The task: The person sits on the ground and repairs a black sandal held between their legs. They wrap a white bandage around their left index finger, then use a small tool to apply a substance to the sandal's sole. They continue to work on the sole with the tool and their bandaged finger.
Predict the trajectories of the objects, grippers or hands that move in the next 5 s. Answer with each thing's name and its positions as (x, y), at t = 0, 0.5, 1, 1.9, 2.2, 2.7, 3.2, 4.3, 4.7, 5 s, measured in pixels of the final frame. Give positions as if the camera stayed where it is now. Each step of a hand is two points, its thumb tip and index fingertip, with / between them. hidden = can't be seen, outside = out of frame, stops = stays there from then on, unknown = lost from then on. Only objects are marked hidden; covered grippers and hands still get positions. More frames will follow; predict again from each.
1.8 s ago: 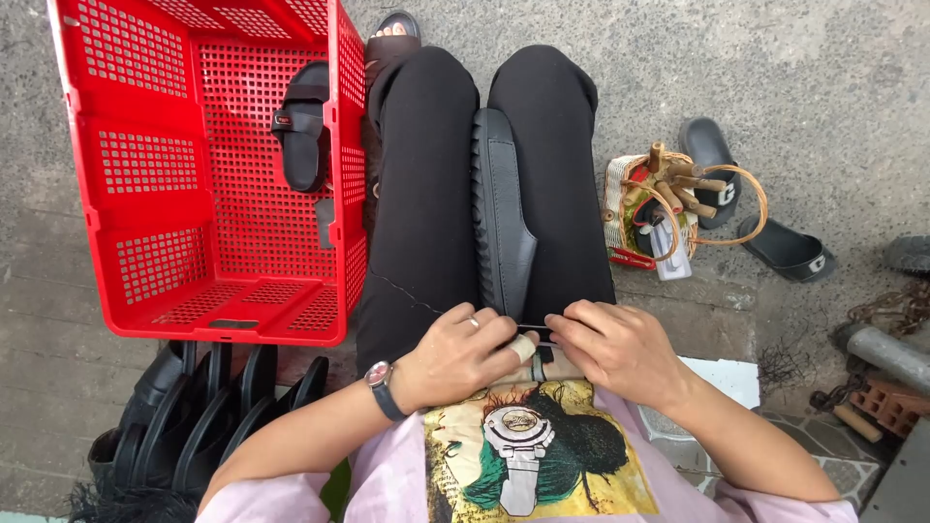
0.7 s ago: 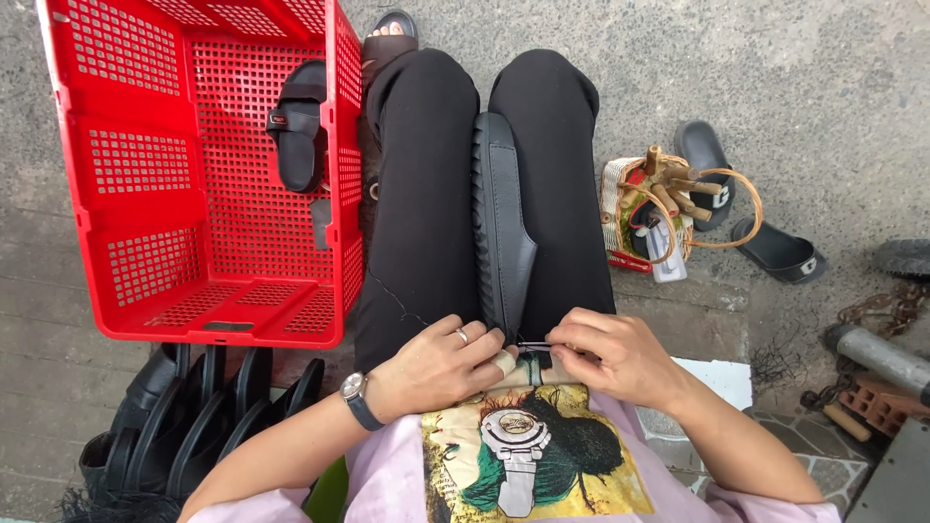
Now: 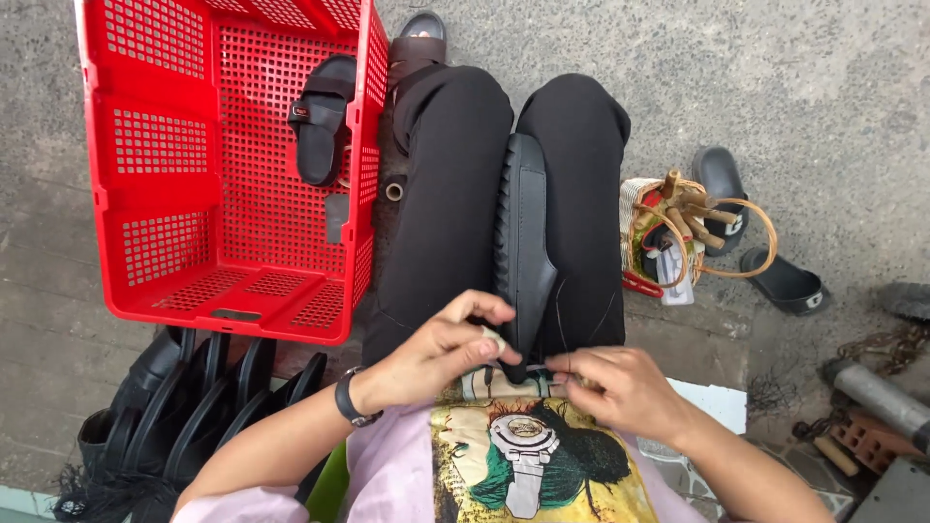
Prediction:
wooden-handled awl: (574, 378) (565, 364) (557, 350) (559, 345) (541, 339) (542, 339) hidden (562, 360) stops
white bandage strip: (491, 341) (490, 320) (490, 301) (498, 299) (494, 304) (488, 312) (436, 291) (529, 377) stops
thin black thread: (589, 331) (573, 325) hidden hidden (412, 294) (480, 333) (482, 329) (442, 316) stops
left hand: (489, 344)/(514, 356) (447, 201)/(461, 224) (525, 371)/(512, 277) (531, 368)/(511, 278) (501, 357)/(478, 329) (507, 362)/(499, 326) (467, 328)/(470, 299) (532, 383)/(535, 370) (533, 387)/(533, 365) (527, 374)/(528, 367)
right hand: (560, 380)/(548, 357) (621, 320)/(619, 297) (570, 362)/(539, 333) (565, 359)/(536, 337) (534, 358)/(543, 337) (537, 357)/(536, 332) (608, 380)/(562, 356) (569, 369)/(563, 361) stops

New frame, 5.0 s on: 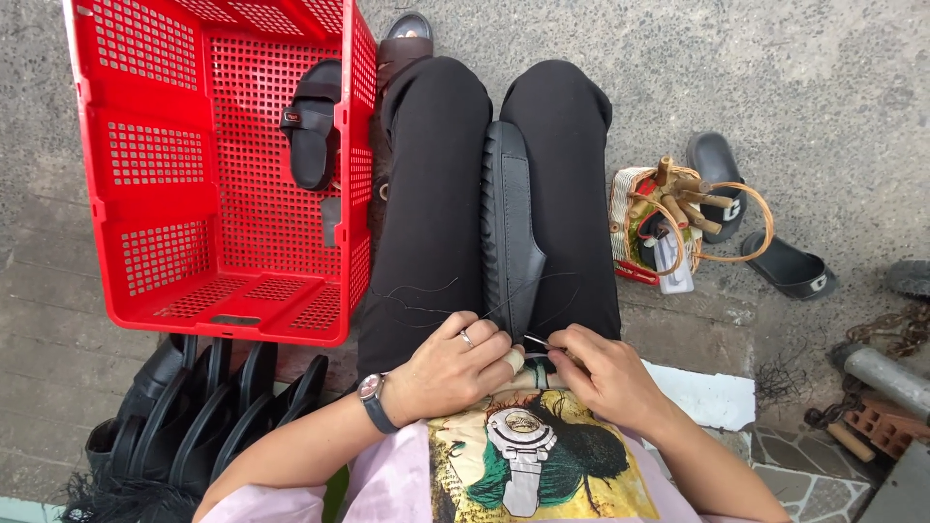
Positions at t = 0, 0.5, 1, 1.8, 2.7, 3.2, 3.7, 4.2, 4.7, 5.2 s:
wooden-handled awl: (558, 350) (562, 349) (563, 349) (564, 349) (551, 328) (523, 320) (549, 345) (591, 387) stops
white bandage strip: (513, 360) (493, 354) (452, 303) (492, 177) (478, 277) (472, 274) (571, 302) (536, 300) (539, 320) (548, 357)
black sandal with ridged sole: (510, 237) (511, 240) (511, 241) (511, 241) (508, 236) (497, 239) (520, 279) stops
thin black thread: (433, 308) (425, 300) (573, 324) (491, 276) (399, 250) (399, 250) hidden hidden hidden hidden
left hand: (515, 361)/(515, 354) (495, 349)/(497, 351) (470, 338)/(456, 305) (480, 169)/(510, 199) (505, 339)/(491, 252) (505, 343)/(490, 248) (594, 349)/(612, 289) (544, 434)/(594, 275) (543, 458)/(590, 300) (464, 414)/(590, 388)
right hand: (555, 355)/(553, 349) (558, 356)/(554, 350) (855, 279)/(856, 274) (539, 345)/(526, 333) (588, 341)/(525, 311) (528, 334)/(517, 310) (563, 333)/(602, 242) (575, 302)/(594, 227) (571, 307)/(595, 249) (571, 358)/(586, 324)

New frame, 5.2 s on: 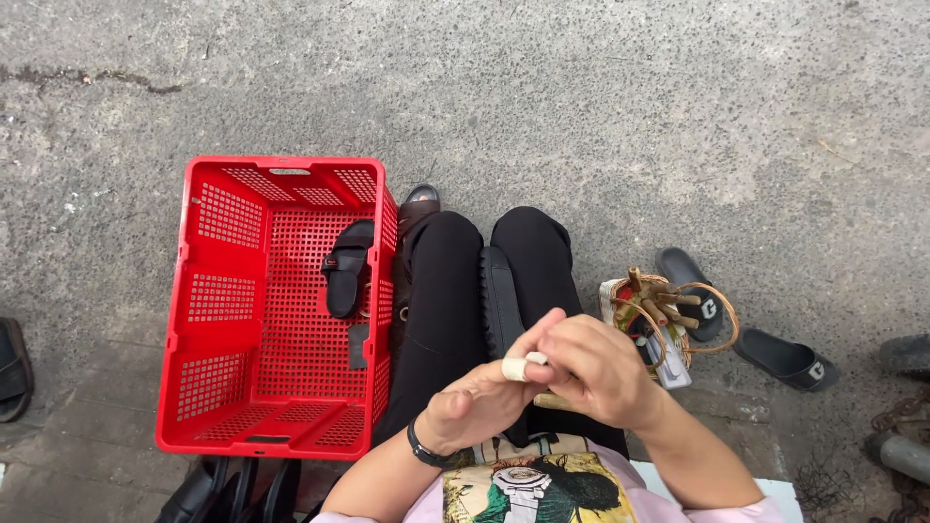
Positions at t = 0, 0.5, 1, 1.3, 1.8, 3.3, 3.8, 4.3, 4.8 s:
white bandage strip: (520, 366) (548, 355) (532, 346) (543, 360) (548, 339) (545, 358) (637, 328) (607, 344) (600, 345)
left hand: (466, 399)/(548, 380) (522, 375)/(562, 333) (539, 363)/(551, 319) (530, 440)/(568, 378) (483, 395)/(518, 321) (524, 433)/(571, 379) (483, 350)/(498, 357) (531, 389)/(528, 340) (524, 376)/(538, 355)
right hand: (541, 376)/(544, 345) (573, 373)/(577, 378) (567, 361)/(555, 326) (582, 339)/(580, 327) (619, 342)/(624, 343) (581, 333)/(563, 316) (664, 298)/(660, 296) (623, 321)/(613, 314) (611, 323)/(600, 316)

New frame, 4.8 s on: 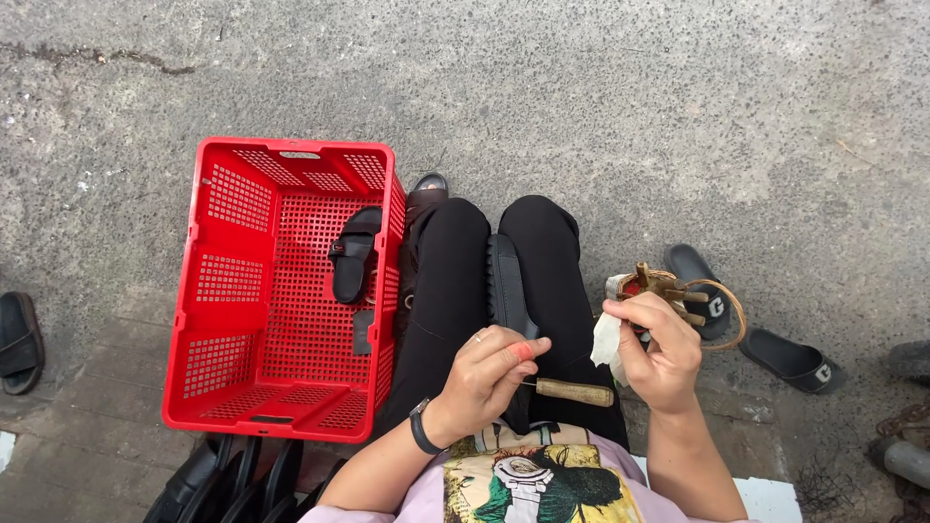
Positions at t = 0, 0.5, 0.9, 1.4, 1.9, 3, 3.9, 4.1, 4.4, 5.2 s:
white bandage strip: (607, 337) (600, 339) (620, 341) (587, 328) (608, 307) (592, 316) (616, 290) (612, 297) (608, 324) (601, 315)
left hand: (530, 364)/(545, 343) (542, 369)/(525, 379) (522, 359)/(536, 331) (583, 374)/(572, 303) (582, 367)/(548, 312) (553, 338)/(552, 301) (536, 326)/(568, 322) (551, 340)/(567, 318) (564, 355)/(571, 325) (449, 342)/(557, 311)
right hand: (620, 315)/(609, 308) (612, 316)/(602, 309) (615, 312)/(618, 305) (615, 308)/(607, 302) (630, 295)/(619, 292) (630, 291)/(626, 302) (633, 298)/(643, 294) (623, 302)/(630, 297) (620, 317)/(629, 309) (580, 333)/(616, 289)

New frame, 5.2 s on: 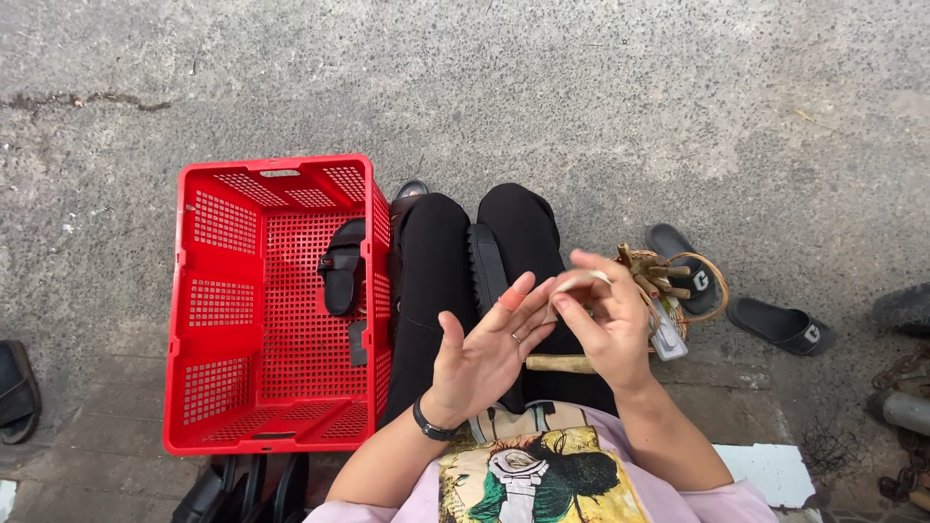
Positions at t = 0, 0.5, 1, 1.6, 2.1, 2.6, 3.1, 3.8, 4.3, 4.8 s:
wooden-handled awl: (557, 363) (557, 363) (557, 363) (557, 363) (557, 363) (557, 363) (557, 363) (571, 348) (582, 337) (504, 331)
white bandage strip: (578, 282) (559, 281) (536, 279) (549, 286) (542, 328) (534, 330) (501, 276) stops
left hand: (431, 314)/(532, 276) (434, 328)/(533, 289) (461, 320)/(551, 307) (488, 322)/(567, 319) (547, 365)/(534, 286) (530, 341)/(525, 281) (489, 303)/(499, 264) (496, 331)/(499, 303) (426, 305)/(488, 291) (387, 320)/(460, 261)
right hand: (558, 297)/(586, 250) (528, 336)/(551, 302) (532, 335)/(525, 328) (540, 343)/(518, 333) (560, 335)/(562, 290) (552, 358)/(546, 354) (571, 305)/(545, 308) (531, 362)/(523, 357) (603, 353)/(561, 322) (510, 331)/(485, 300)

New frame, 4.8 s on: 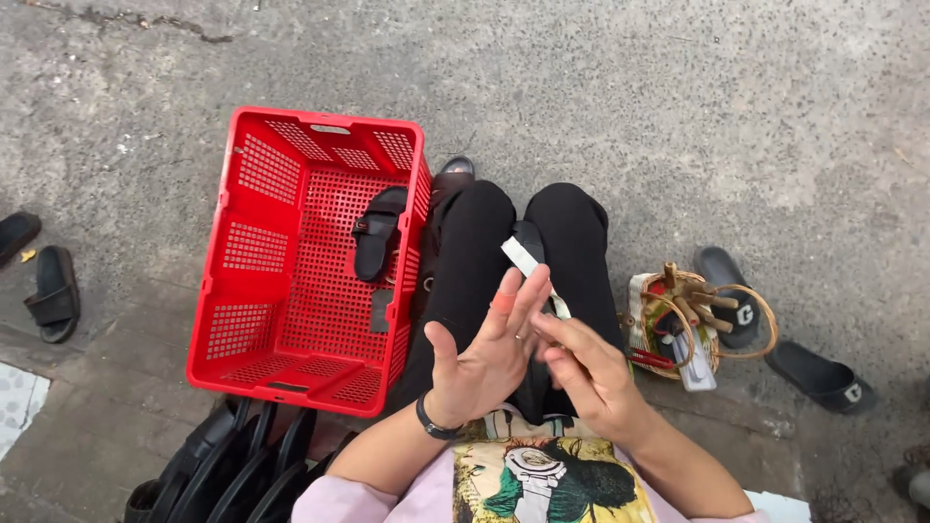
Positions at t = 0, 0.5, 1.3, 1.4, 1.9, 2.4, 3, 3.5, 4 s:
wooden-handled awl: (549, 356) (530, 365) (536, 395) (535, 394) (535, 400) (536, 394) (562, 365) (573, 355) (579, 357)
left hand: (430, 322)/(517, 274) (437, 361)/(496, 283) (431, 373)/(494, 293) (432, 375)/(492, 294) (449, 393)/(492, 298) (443, 387)/(505, 301) (427, 355)/(510, 290) (481, 419)/(555, 328) (438, 360)/(525, 309)
right hand: (553, 355)/(533, 318) (519, 353)/(502, 307) (515, 360)/(492, 317) (516, 359)/(493, 317) (513, 363)/(491, 318) (518, 355)/(498, 316) (525, 369)/(526, 324) (543, 352)/(577, 302) (549, 353)/(575, 312)

